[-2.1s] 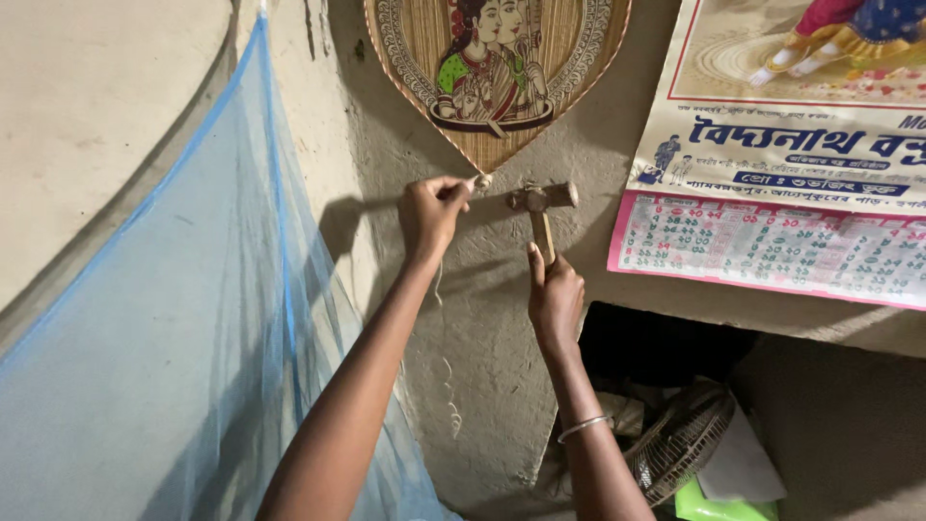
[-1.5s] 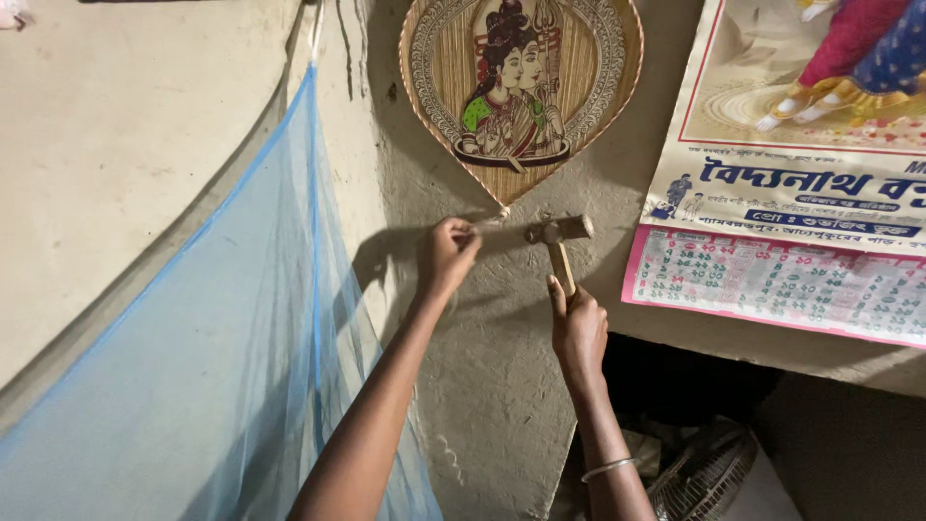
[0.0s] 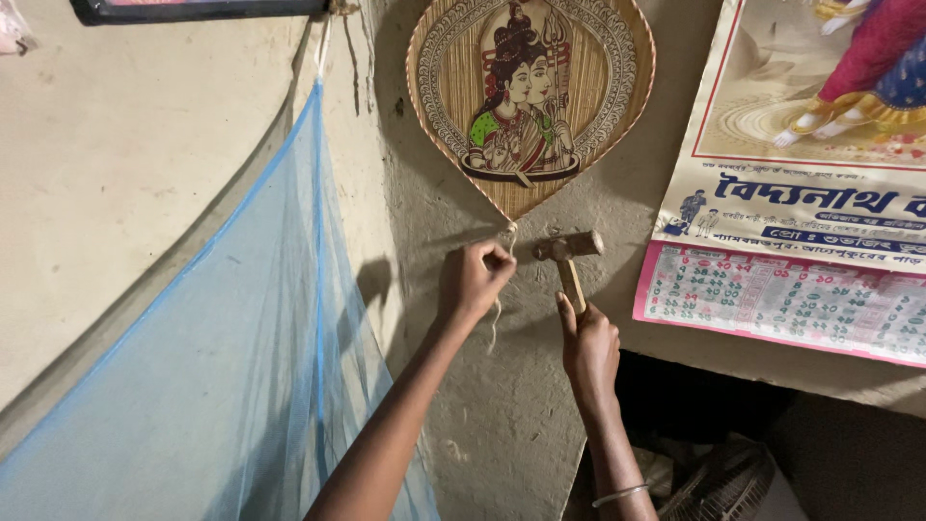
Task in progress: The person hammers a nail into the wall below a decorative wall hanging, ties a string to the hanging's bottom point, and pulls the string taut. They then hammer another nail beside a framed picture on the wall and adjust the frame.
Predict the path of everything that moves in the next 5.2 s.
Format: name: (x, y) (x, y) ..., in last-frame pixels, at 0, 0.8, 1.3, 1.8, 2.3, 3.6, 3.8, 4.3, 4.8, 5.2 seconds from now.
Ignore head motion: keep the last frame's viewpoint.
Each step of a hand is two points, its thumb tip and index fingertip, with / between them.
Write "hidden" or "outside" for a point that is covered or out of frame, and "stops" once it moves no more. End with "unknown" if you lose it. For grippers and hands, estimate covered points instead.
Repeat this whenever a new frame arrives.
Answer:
kinked off-white string: (493, 333) (485, 324) (489, 340) (489, 341) (485, 342) (478, 374) (497, 329) (486, 372) (487, 363) (492, 365)
left hand: (510, 257)/(505, 259) (499, 240)/(499, 243) (503, 249)/(501, 245) (512, 259)/(512, 257) (501, 240)/(497, 237) (511, 247)/(511, 242) (516, 276)/(512, 273) (495, 239)/(496, 235) (510, 267)/(509, 259) (504, 239)/(503, 237)

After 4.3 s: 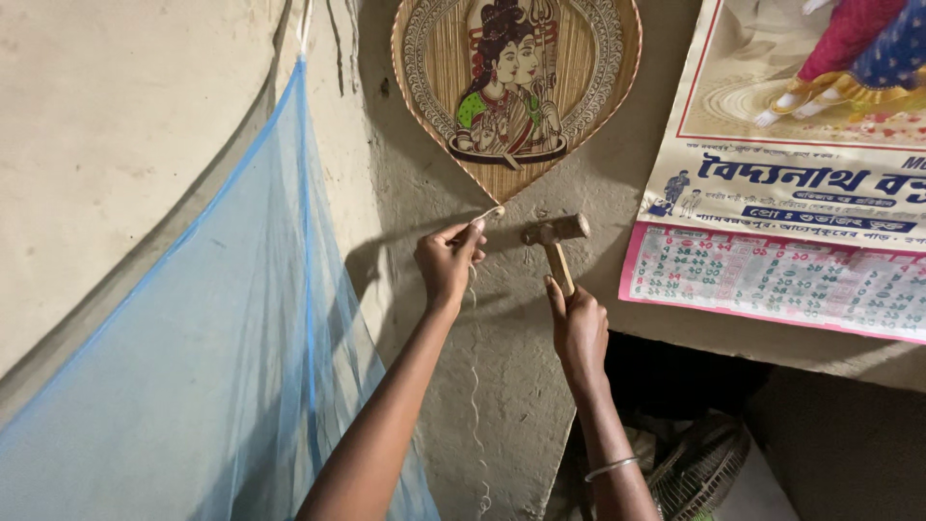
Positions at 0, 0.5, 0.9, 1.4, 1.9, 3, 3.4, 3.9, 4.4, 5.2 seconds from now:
kinked off-white string: (475, 355) (475, 346) (481, 348) (465, 362) (473, 353) (486, 315) (477, 318) (486, 312) (472, 327) (481, 350)
left hand: (482, 222)/(483, 218) (497, 251)/(496, 242) (491, 223)/(490, 221) (494, 246)/(491, 247) (509, 244)/(508, 242) (506, 251)/(502, 245) (479, 229)/(482, 225) (503, 249)/(501, 244) (487, 225)/(486, 217) (484, 234)/(483, 234)

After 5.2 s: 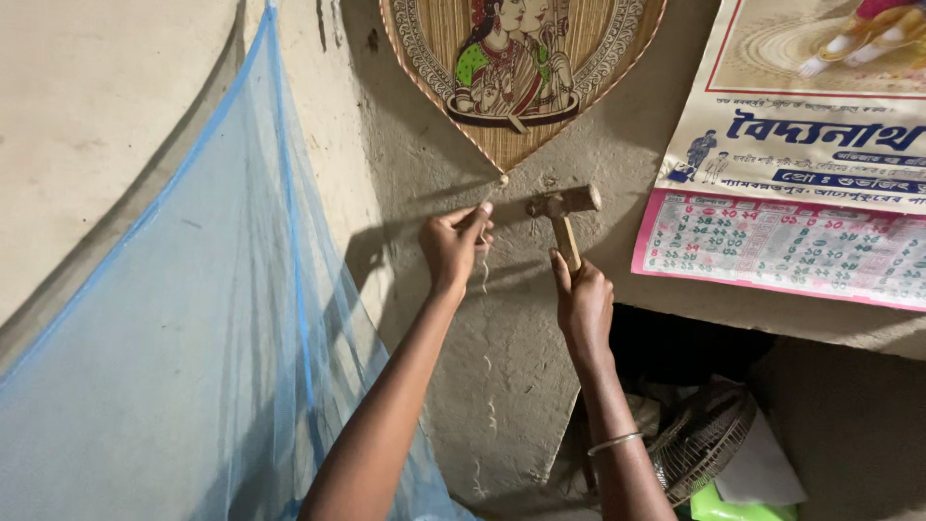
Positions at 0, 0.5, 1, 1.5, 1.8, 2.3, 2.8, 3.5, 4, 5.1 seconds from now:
kinked off-white string: (485, 326) (488, 322) (501, 327) (500, 337) (482, 332) (489, 325) (481, 322) (483, 328) (493, 337) (496, 301)
left hand: (487, 202)/(486, 203) (504, 223)/(500, 218) (506, 197)/(492, 192) (507, 205)/(504, 205) (505, 193)/(502, 187) (498, 201)/(491, 195) (500, 224)/(500, 225) (512, 203)/(511, 204) (492, 201)/(494, 199) (513, 212)/(510, 212)

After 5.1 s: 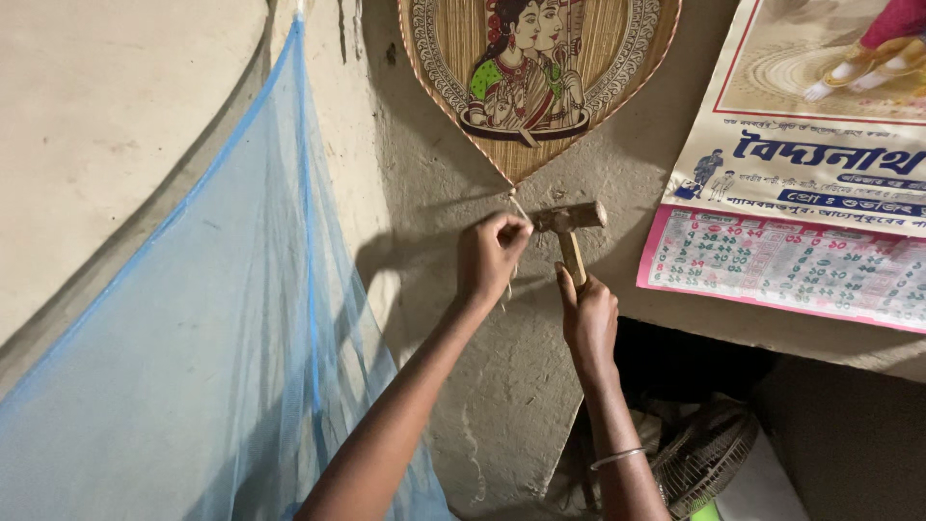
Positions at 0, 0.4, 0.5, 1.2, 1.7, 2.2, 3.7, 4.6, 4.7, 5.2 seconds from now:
wooden-handled hammer: (572, 256) (571, 256) (571, 255) (570, 255) (571, 256) (570, 256) (568, 256) (552, 372) (564, 389) (617, 491)
kinked off-white string: (501, 311) (509, 305) (499, 323) (494, 332) (488, 334) (491, 352) (474, 338) (524, 350) (535, 362) (530, 403)
left hand: (520, 223)/(517, 224) (510, 208)/(510, 207) (497, 197)/(499, 198) (501, 209)/(502, 203) (506, 214)/(507, 211) (509, 218)/(505, 217) (488, 275)/(490, 282) (483, 469)/(487, 458) (489, 439)/(492, 421) (568, 464)/(589, 476)
right hand: (560, 270)/(573, 292) (560, 269)/(574, 294) (560, 270)/(575, 294) (560, 270)/(573, 292) (560, 270)/(575, 296) (560, 270)/(575, 298) (559, 272)/(573, 296) (535, 377)/(528, 394) (546, 396)/(541, 416) (608, 507)/outside

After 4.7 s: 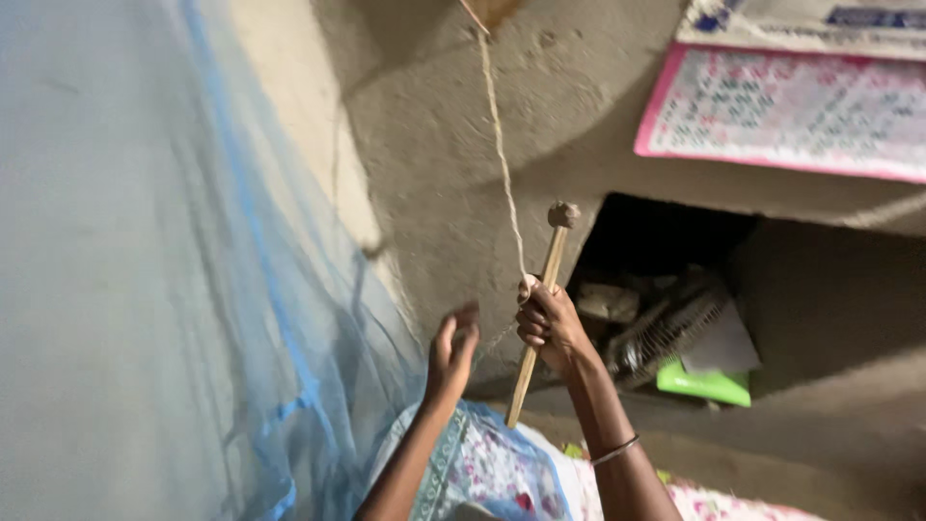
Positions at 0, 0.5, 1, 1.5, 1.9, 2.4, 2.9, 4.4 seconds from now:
wooden-handled hammer: (550, 271) (599, 361) (630, 425) (597, 428) (611, 413) (588, 367) (565, 366) (568, 344)
kinked off-white string: (519, 246) (506, 288) (490, 284) (409, 271) (410, 260) (502, 281) (475, 252) (462, 224)
left hand: (475, 325)/(477, 308) (553, 341)/(573, 350) (584, 407)/(596, 427) (454, 308)/(470, 309) (479, 350)/(487, 347) (539, 391)/(542, 397) (493, 370)/(499, 375) (476, 356)/(489, 356)
right hand: (532, 280)/(527, 299) (590, 375)/(597, 392) (615, 426)/(613, 437) (580, 433)/(583, 443) (589, 416)/(599, 434) (569, 373)/(567, 379) (549, 374)/(548, 380) (557, 365)/(548, 358)

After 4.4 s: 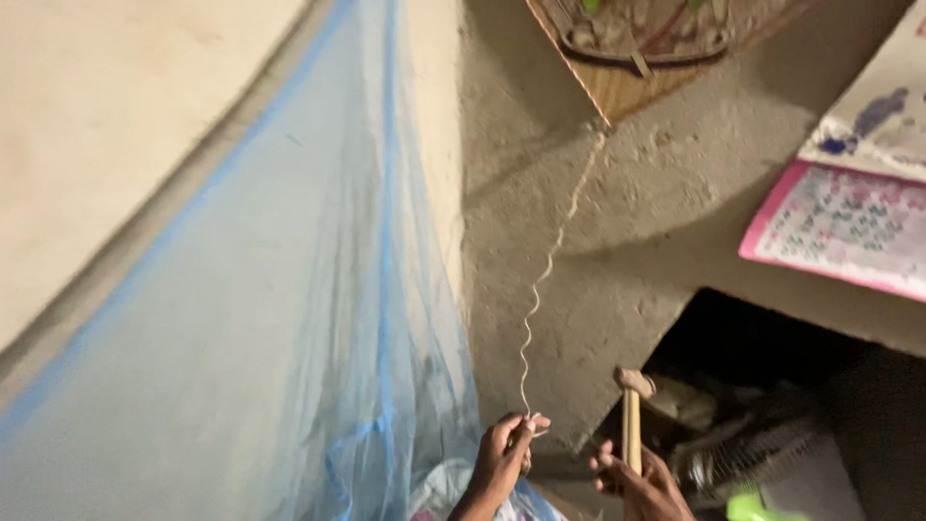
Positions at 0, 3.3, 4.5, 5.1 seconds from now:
wooden-handled hammer: (632, 437) (601, 418) (597, 429) (600, 433)
kinked off-white string: (538, 287) (572, 307) stops
left hand: (531, 425)/(545, 429) (503, 107)/(544, 112) (547, 254)/(546, 248) (546, 308)/(545, 309)
right hand: (617, 457)/(607, 446) (585, 428)/(578, 421) (590, 460)/(581, 427) (596, 471)/(588, 457)

